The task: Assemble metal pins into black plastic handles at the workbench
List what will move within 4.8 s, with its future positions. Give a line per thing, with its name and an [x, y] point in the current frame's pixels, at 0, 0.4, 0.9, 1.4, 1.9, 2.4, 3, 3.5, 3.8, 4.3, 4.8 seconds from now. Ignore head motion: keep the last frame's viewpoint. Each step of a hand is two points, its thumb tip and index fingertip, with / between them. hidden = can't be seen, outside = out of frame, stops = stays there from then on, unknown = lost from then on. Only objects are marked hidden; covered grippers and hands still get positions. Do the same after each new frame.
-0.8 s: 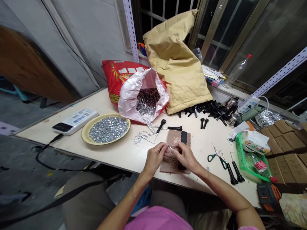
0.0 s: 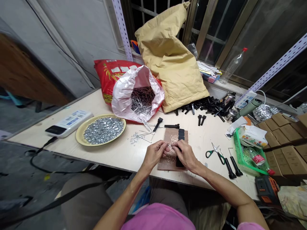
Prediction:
black plastic handle with metal pin: [178, 148] [194, 145] [197, 142] [195, 149] [196, 148] hidden hidden hidden hidden hidden hidden
black plastic handle with metal pin: [172, 126] [172, 126] [172, 126] [172, 126] [172, 126] [172, 126] [171, 125] [174, 122] [187, 118] [181, 134] [172, 138]
left hand: [169, 143]/[168, 148] [166, 143]/[168, 142] [171, 154]/[173, 144] [169, 154]/[173, 145] [170, 153]/[172, 145] [169, 156]/[173, 148] [166, 150]/[171, 143] [144, 139]/[146, 137] [139, 139]/[142, 137] [135, 141]/[136, 139] [137, 137]/[139, 138]
right hand: [173, 146]/[171, 148] [181, 141]/[178, 141] [184, 144]/[182, 147] [181, 146]/[179, 150] [181, 151]/[179, 154] [259, 229]/[251, 217] [168, 127]/[166, 127] [169, 123]/[168, 124] [179, 119]/[179, 121] [169, 133]/[164, 131] [160, 137]/[156, 138]

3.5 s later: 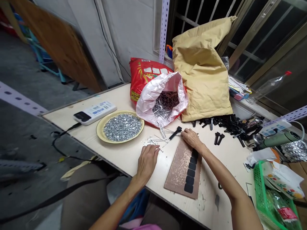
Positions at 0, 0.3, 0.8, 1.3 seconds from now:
black plastic handle with metal pin: [190, 135] [205, 136] [198, 155] [189, 159]
left hand: [157, 149]/[159, 147] [153, 147]/[155, 145] [148, 148]/[149, 146] [151, 144]/[152, 146]
right hand: [184, 135]/[183, 136] [196, 135]/[196, 136] [185, 150]/[179, 146] [175, 153]/[170, 152]

